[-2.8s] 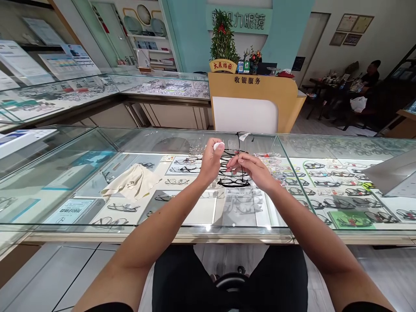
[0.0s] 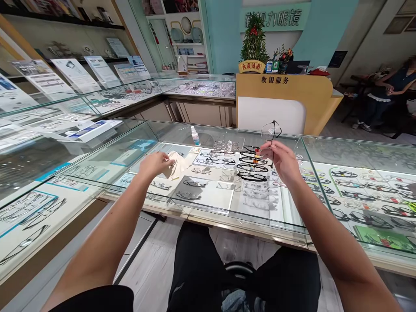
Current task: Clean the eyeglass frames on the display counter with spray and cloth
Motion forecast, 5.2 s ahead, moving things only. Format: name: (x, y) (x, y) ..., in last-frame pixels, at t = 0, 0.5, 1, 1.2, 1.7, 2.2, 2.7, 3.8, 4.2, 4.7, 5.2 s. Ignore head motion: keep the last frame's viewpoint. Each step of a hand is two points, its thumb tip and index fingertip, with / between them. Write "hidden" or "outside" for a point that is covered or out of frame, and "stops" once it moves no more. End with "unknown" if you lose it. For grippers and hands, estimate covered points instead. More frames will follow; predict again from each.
beige cleaning cloth: (176, 165) (174, 165) (168, 164) (164, 160) (205, 146) (253, 150) (253, 146) (258, 159) stops
left hand: (175, 161)/(168, 161) (171, 157)/(166, 157) (174, 151)/(165, 155) (168, 146)/(163, 151) (206, 132)/(200, 133) (260, 139)/(251, 144) (256, 143)/(255, 145) (262, 145)/(255, 151) (265, 152)/(267, 149) (267, 154)/(265, 155) (268, 154)/(263, 154)

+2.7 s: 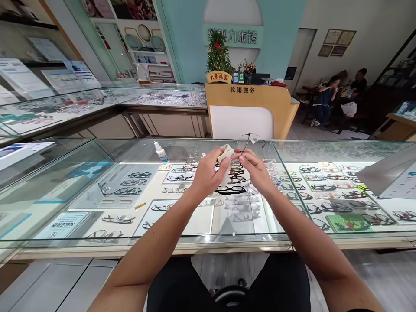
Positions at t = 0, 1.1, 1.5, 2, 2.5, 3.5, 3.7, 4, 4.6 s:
thin metal-rimmed eyeglasses: (242, 151) (242, 153) (239, 155) (238, 154) (238, 154) (235, 156) (235, 156) (231, 152) (224, 150)
beige cleaning cloth: (226, 163) (232, 175) (235, 175) (233, 174) (234, 174) (234, 176) (235, 175) (230, 173) (224, 172)
left hand: (230, 157)/(229, 159) (236, 159)/(231, 165) (240, 166)/(243, 160) (242, 168)/(241, 168) (243, 168)/(239, 167) (243, 172)/(241, 166) (245, 173)/(241, 170) (237, 161)/(233, 161) (230, 154)/(225, 161)
right hand: (239, 156)/(232, 161) (240, 157)/(233, 162) (238, 160)/(234, 162) (238, 159)/(236, 160) (238, 159)/(237, 160) (237, 161)/(235, 161) (236, 161)/(235, 160) (235, 160)/(234, 158) (232, 162)/(237, 162)

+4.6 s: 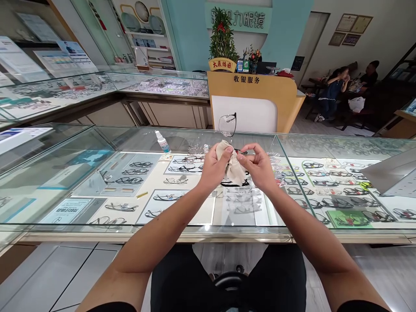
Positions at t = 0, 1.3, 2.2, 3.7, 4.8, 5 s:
thin metal-rimmed eyeglasses: (229, 141) (245, 147) (245, 146) (237, 154) stops
beige cleaning cloth: (231, 163) (238, 170) (243, 168) (225, 156) (230, 158) (232, 158)
left hand: (236, 145)/(230, 153) (249, 159)/(242, 156) (251, 166)/(245, 157) (234, 146)/(233, 153) (230, 144)/(228, 154) (236, 152)/(233, 150)
right hand: (238, 153)/(242, 154) (245, 149)/(241, 151) (247, 148)/(244, 150) (238, 158)/(237, 164) (239, 158)/(240, 164) (241, 156)/(242, 163)

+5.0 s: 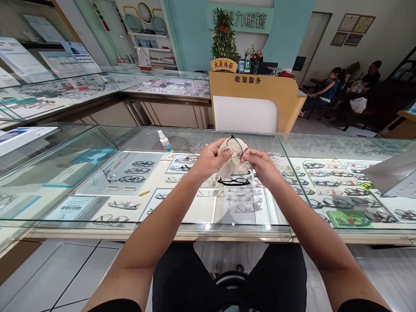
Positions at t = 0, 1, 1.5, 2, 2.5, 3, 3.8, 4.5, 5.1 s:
thin metal-rimmed eyeglasses: (240, 155) (239, 154) (235, 155) (249, 146) (246, 148) (249, 128) (235, 94) (233, 89) (233, 83)
beige cleaning cloth: (233, 156) (232, 154) (228, 163) (167, 155) (112, 183) (118, 183) stops
left hand: (237, 150)/(234, 149) (239, 152)/(234, 148) (228, 138)/(226, 153) (168, 131)/(170, 140) (151, 169)/(143, 165) (237, 149)/(230, 95) (224, 116)/(213, 81) (219, 113)/(201, 72) (219, 100)/(198, 68)
right hand: (242, 155)/(243, 162) (240, 155)/(241, 162) (235, 158)/(236, 166) (252, 146)/(252, 155) (251, 149)/(249, 157) (250, 126)/(255, 139) (247, 118)/(257, 86) (250, 110)/(260, 82) (249, 101)/(262, 78)

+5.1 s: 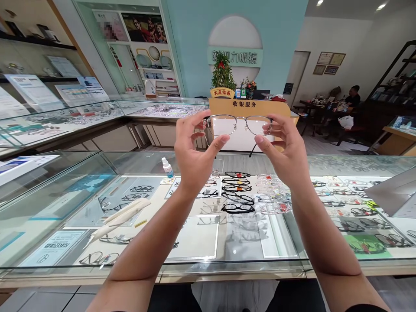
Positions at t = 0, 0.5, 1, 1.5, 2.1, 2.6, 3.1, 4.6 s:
left hand: (230, 139)/(211, 114) (226, 138)/(206, 115) (226, 137)/(208, 115) (223, 140)/(210, 114) (202, 137)/(211, 116) (232, 141)/(207, 115) stops
right hand: (256, 138)/(265, 118) (255, 137)/(267, 119) (256, 138)/(263, 116) (254, 137)/(264, 117) (253, 137)/(265, 118) (251, 139)/(260, 124) (253, 139)/(264, 123) (254, 139)/(268, 120)

